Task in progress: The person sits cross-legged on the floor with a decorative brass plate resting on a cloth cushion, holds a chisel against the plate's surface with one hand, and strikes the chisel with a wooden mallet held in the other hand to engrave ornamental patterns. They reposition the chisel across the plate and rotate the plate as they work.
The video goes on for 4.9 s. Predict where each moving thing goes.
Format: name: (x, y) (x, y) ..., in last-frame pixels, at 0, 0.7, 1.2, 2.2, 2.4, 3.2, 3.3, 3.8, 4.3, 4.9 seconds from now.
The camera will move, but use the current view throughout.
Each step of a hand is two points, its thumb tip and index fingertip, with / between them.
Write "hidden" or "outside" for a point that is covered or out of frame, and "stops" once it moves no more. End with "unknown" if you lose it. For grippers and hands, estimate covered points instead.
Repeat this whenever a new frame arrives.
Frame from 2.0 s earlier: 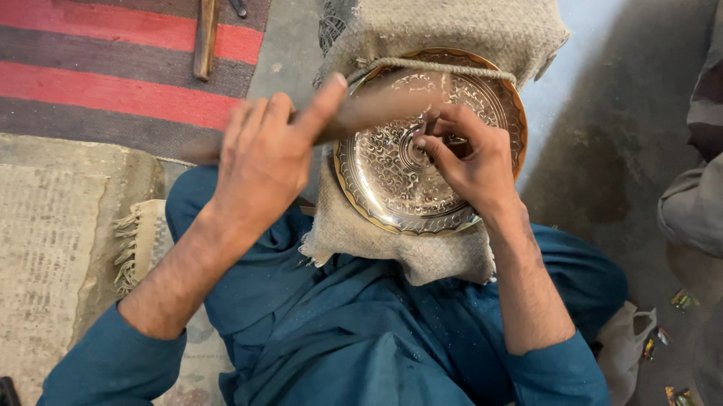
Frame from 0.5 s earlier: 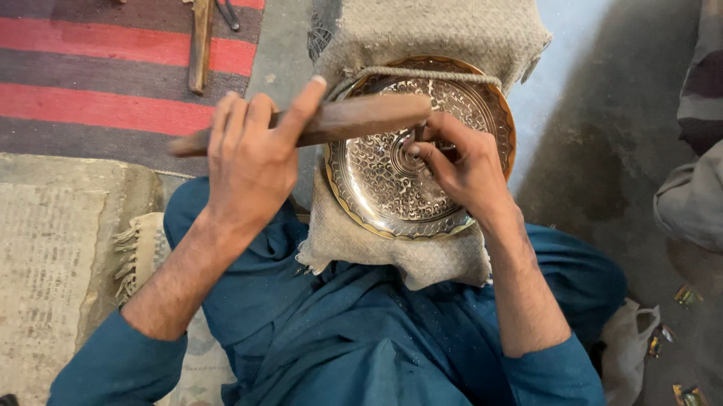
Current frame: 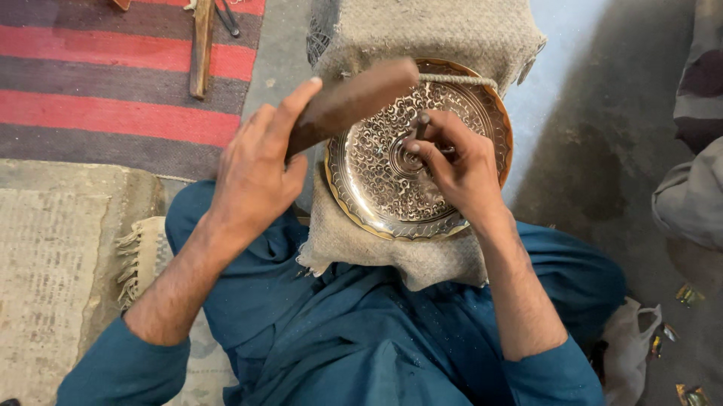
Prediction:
wooden mallet stick: (316, 122) (294, 132) (334, 165) (332, 140) (337, 106) (241, 211) (240, 208) (229, 208) (277, 194) (324, 137)
dark metal chisel: (419, 135) (530, 100) (552, 130) (533, 144) (541, 146) (475, 129) (452, 129) (524, 90) (424, 128) (428, 132)
left hand: (294, 152)/(312, 80) (299, 171)/(286, 126) (343, 191)/(322, 169) (337, 163)/(322, 140) (333, 133)/(324, 93) (270, 220)/(249, 211) (267, 222)/(247, 211) (260, 218)/(241, 209) (293, 230)/(273, 186) (309, 176)/(318, 104)
right hand: (414, 144)/(417, 118) (507, 108)/(522, 101) (541, 131)/(558, 119) (518, 152)/(534, 138) (526, 150)/(543, 132) (465, 139)/(471, 113) (448, 139)/(450, 111) (500, 100)/(513, 84) (419, 141)/(420, 115) (422, 141)/(431, 113)

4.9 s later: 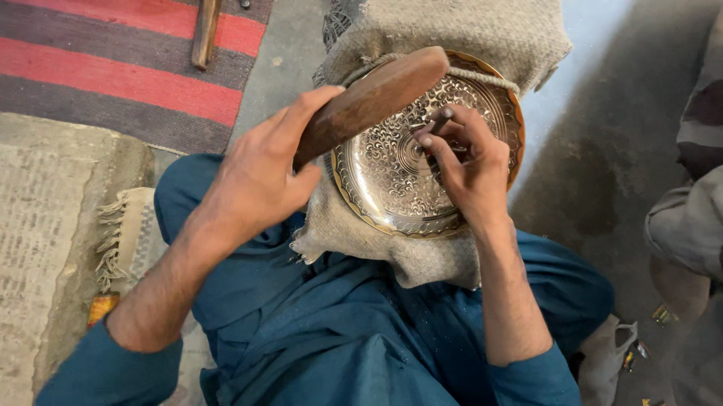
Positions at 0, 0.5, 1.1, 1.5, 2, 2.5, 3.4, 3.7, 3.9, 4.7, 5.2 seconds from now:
wooden mallet stick: (333, 122) hidden (327, 121) (349, 108) (331, 116) (371, 102) (344, 113) (354, 91) (376, 62) hidden hidden
left hand: (312, 161)/(331, 86) (313, 127)/(349, 54) (313, 117)/(358, 58) (312, 120)/(352, 58) (307, 116)/(353, 57) (305, 116)/(351, 55) (298, 131)/(333, 59) (304, 132)/(341, 53) (310, 119)/(351, 42) (310, 97)/(360, 27) (311, 99)/(360, 34)

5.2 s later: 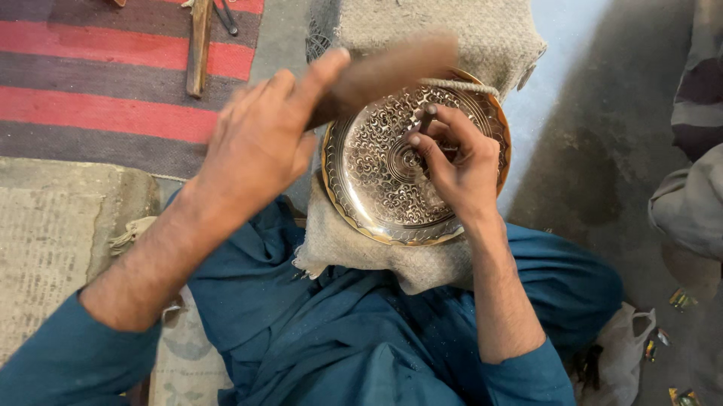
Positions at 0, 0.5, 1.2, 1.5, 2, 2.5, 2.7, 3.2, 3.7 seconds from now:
wooden mallet stick: (339, 96) (337, 96) (298, 126) (295, 324) (247, 317) stops
dark metal chisel: (424, 129) (421, 129) (468, 126) (434, 149) (467, 143) (576, 90) outside outside (408, 23)
engraved brass plate: (415, 156) (415, 156) (415, 156) (415, 156) (415, 156) (415, 156) (415, 162) (432, 167) (430, 174)
beige rope loop: (436, 82) (436, 82) (436, 82) (436, 82) (436, 82) (412, 82) (411, 79) (416, 94) (408, 126)
burlap-covered work stand: (415, 136) (415, 136) (415, 136) (415, 136) (415, 136) (415, 136) (415, 136) (430, 154) (421, 177)
left hand: (300, 119)/(340, 54) (298, 121)/(334, 58) (276, 165)/(292, 104) (286, 347)/(308, 317) (285, 190)/(289, 170) (375, 101)/(354, 85) (382, 98)/(360, 99) (377, 133)/(369, 133) (369, 141)/(364, 139)
right hand: (416, 138)/(425, 111) (417, 138)/(424, 110) (457, 132)/(463, 114) (425, 160)/(448, 139) (463, 131)/(477, 113) (557, 57)/(549, 104) outside/(529, 1) outside (400, 43)/(418, 60)

